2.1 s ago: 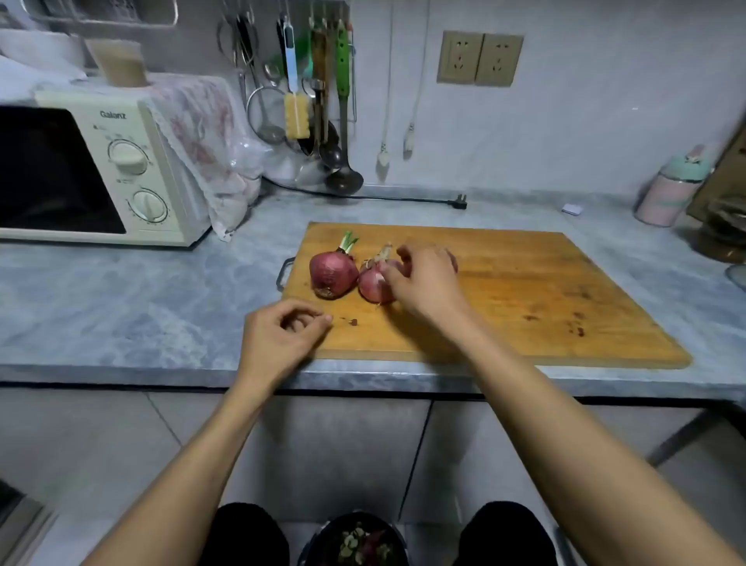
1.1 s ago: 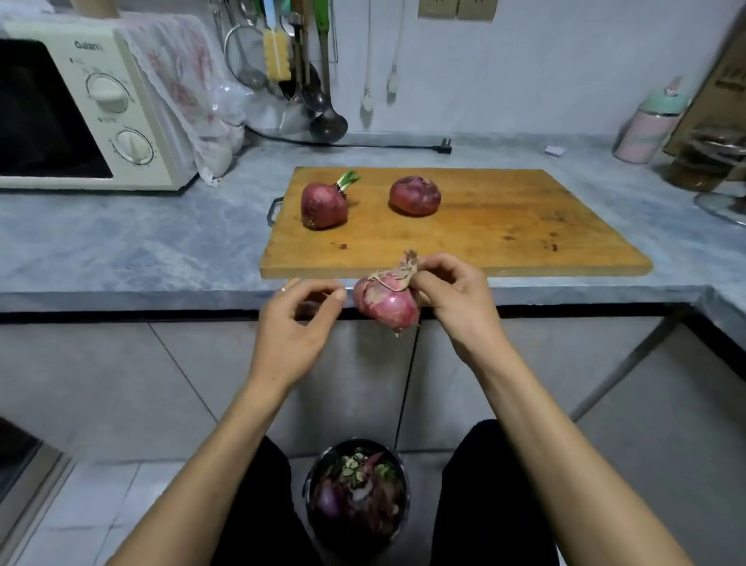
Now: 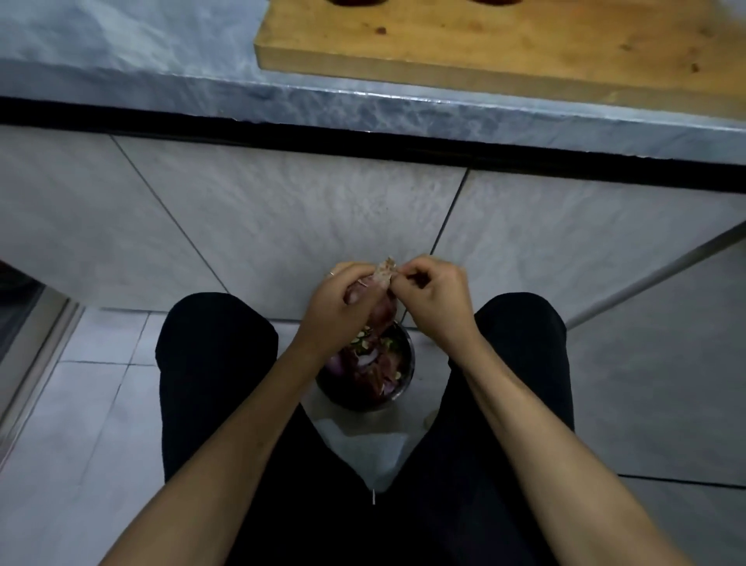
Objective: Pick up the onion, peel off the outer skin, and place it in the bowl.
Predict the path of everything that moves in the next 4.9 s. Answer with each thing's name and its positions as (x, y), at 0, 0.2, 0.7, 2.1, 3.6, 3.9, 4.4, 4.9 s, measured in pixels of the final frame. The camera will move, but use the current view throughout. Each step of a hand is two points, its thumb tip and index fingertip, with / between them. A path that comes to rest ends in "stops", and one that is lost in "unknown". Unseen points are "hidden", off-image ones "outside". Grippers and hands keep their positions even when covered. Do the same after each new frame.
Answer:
red onion with dry stem: (371, 303) (371, 295) (386, 281) (347, 292) (335, 309) (342, 306) (347, 297) (342, 291)
left hand: (384, 279)/(387, 273) (377, 266)/(383, 261) (382, 257)/(382, 242) (360, 286)/(356, 273) (337, 296)/(346, 281) (353, 302)/(341, 291) (352, 289)/(349, 281) (339, 287)/(343, 270)
right hand: (393, 278)/(398, 288) (392, 266)/(389, 274) (402, 247)/(400, 247) (397, 257)/(399, 272) (388, 306)/(390, 315) (380, 281)/(371, 277) (370, 273)/(370, 277) (359, 280)/(356, 271)

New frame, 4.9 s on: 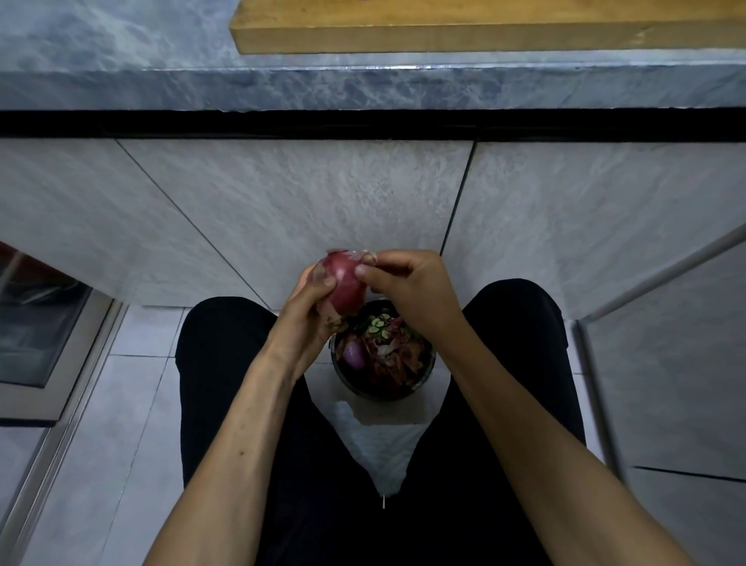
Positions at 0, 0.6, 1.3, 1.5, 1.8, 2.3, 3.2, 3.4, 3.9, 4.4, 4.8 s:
red onion with dry stem: (344, 281) (345, 289) (349, 291) (350, 293) (350, 302) (348, 300) (336, 305) (336, 305) (344, 291) (351, 287) (344, 283)
left hand: (338, 278)/(346, 260) (347, 270)/(346, 266) (345, 281)/(345, 275) (352, 286)/(349, 274) (353, 288)/(355, 268) (356, 290)/(356, 280) (338, 283)/(343, 283) (337, 284)/(343, 284) (332, 272)/(344, 272) (352, 274)/(348, 262) (348, 279)/(343, 259)
right hand: (360, 270)/(357, 261) (353, 285)/(354, 260) (379, 258)/(374, 273) (369, 255)/(367, 272) (358, 265)/(367, 291) (366, 259)/(365, 285) (389, 305)/(395, 303) (388, 310)/(396, 308) (362, 272)/(358, 266) (366, 268)/(364, 270) (366, 262)/(365, 271)

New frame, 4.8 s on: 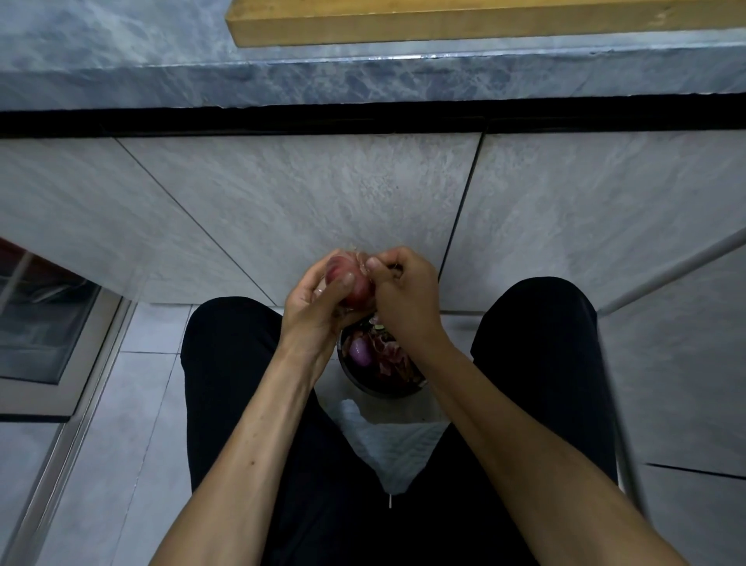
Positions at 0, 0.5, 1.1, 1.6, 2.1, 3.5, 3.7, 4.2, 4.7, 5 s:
red onion with dry stem: (349, 281) (351, 286) (343, 285) (343, 291) (343, 283) (363, 304) (366, 304) (362, 296) (361, 292) (355, 288)
left hand: (353, 278)/(348, 257) (354, 276)/(350, 267) (327, 265)/(342, 268) (333, 273)/(344, 269) (321, 262)/(343, 262) (369, 319)/(351, 278) (369, 318)/(355, 278) (355, 307)/(347, 272) (355, 303)/(341, 269) (352, 304)/(332, 267)
right hand: (371, 260)/(370, 270) (382, 261)/(378, 278) (395, 299)/(399, 305) (405, 302)/(397, 297) (348, 297)/(338, 247) (387, 287)/(380, 288) (390, 286)/(383, 293) (392, 275)/(392, 281) (397, 268)/(400, 271) (392, 267)/(384, 276)

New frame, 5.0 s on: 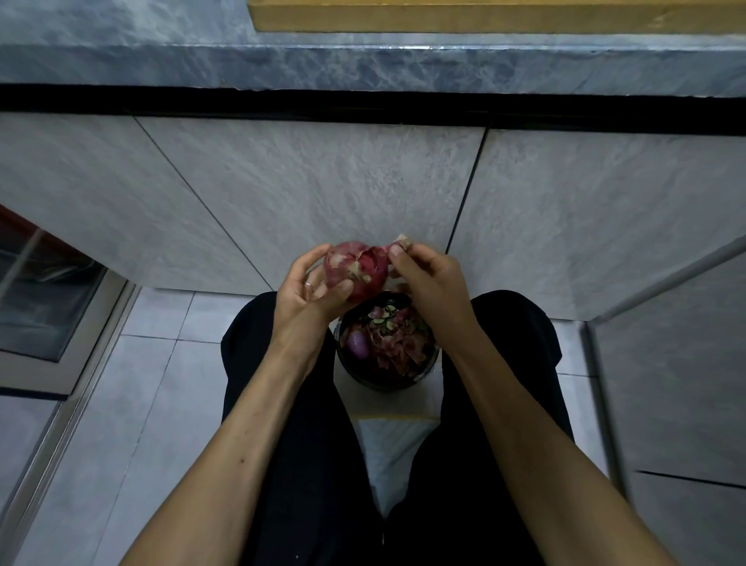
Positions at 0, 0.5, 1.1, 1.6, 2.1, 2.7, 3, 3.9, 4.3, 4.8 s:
red onion with dry stem: (356, 272) (360, 285) (365, 286) (363, 287) (359, 289) (344, 291) (345, 291) (358, 295) stops
left hand: (352, 287)/(335, 251) (379, 267)/(369, 258) (373, 284)/(371, 267) (373, 283)/(364, 265) (359, 284)/(361, 267) (342, 276)/(344, 268) (344, 279)/(346, 267) (367, 298)/(359, 271) (361, 288)/(354, 264) (371, 299)/(359, 269)
right hand: (393, 252)/(384, 262) (392, 267)/(378, 260) (402, 251)/(395, 270) (404, 263)/(396, 264) (408, 261)/(404, 264) (386, 288)/(410, 305) (393, 284)/(402, 312) (384, 282)/(382, 285) (404, 260)/(400, 279) (393, 275)/(390, 272)

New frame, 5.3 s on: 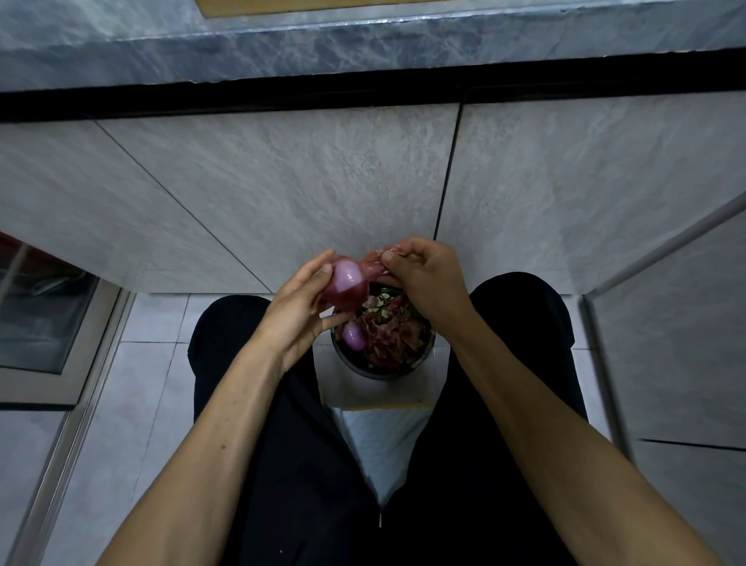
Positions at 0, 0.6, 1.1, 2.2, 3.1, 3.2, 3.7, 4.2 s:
red onion with dry stem: (344, 284) (335, 282) (331, 285) (322, 285) (337, 294) (342, 293) (343, 267) (338, 275)
left hand: (335, 267)/(340, 254) (348, 288)/(333, 254) (343, 293)/(331, 259) (337, 289)/(319, 262) (364, 317)/(339, 265) (370, 318)/(341, 260) (365, 300)/(328, 249) (364, 310)/(332, 253)
right hand: (384, 258)/(382, 263) (393, 256)/(384, 265) (414, 253)/(403, 265) (392, 294)/(393, 296) (372, 266)/(361, 262) (358, 280)/(358, 268) (368, 265)/(363, 253) (359, 261)/(366, 259)

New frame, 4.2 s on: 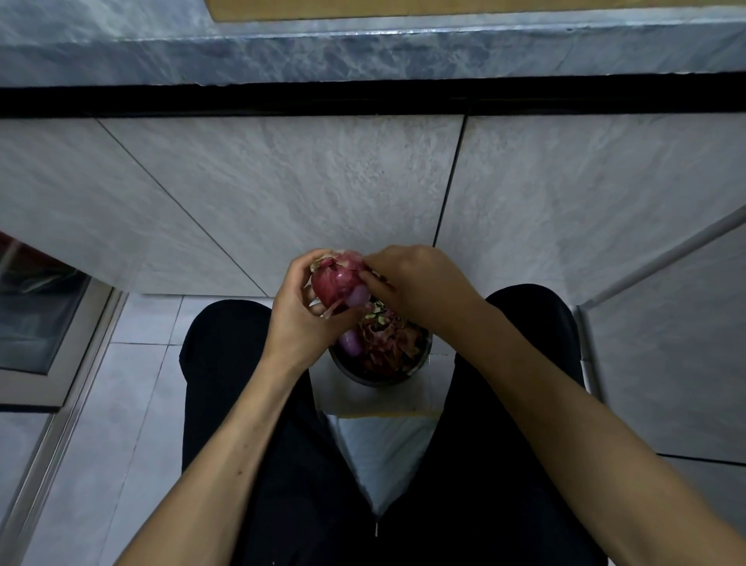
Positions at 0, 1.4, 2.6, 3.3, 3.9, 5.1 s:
red onion with dry stem: (339, 281) (336, 276) (314, 277) (310, 278) (341, 280) (334, 277)
large piece of onion skin: hidden (379, 256) (359, 272) (331, 345) stops
left hand: (364, 317)/(334, 259) (351, 307)/(324, 262) (309, 266)/(325, 268) (308, 265)/(329, 266) (352, 304)/(327, 265) (351, 314)/(323, 253)
right hand: (361, 268)/(367, 266) (384, 247)/(383, 255) (362, 274)/(355, 269) (385, 305)/(391, 294) (362, 274)/(361, 257) (364, 271)/(367, 276)

